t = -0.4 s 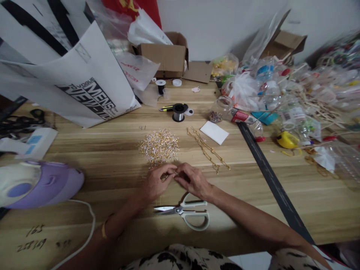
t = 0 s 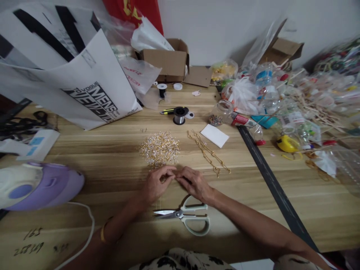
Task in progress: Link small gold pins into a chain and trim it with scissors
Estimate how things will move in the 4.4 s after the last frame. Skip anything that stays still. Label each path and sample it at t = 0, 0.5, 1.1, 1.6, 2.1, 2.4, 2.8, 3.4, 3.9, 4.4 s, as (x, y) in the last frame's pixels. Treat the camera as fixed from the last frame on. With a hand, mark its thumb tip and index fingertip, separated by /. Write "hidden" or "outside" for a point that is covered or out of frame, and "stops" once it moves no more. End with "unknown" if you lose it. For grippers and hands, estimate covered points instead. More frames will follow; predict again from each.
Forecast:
thin chain of gold pins: (173, 175) (173, 177) hidden hidden hidden hidden (179, 174) (163, 181) stops
left hand: (173, 176)/(176, 171) (175, 178)/(175, 182) (175, 177)/(175, 183) (175, 176)/(176, 181) (176, 181)/(175, 188) (179, 182)/(176, 186) (181, 183)/(179, 185) (187, 124)/(179, 107) (180, 122)/(187, 106) (184, 116)/(184, 107)
right hand: (179, 179)/(176, 181) (178, 181)/(177, 184) (179, 184)/(177, 185) (179, 192)/(177, 194) (179, 204)/(180, 208) (182, 207)/(183, 209) (184, 174)/(186, 175) (183, 184)/(185, 184) stops

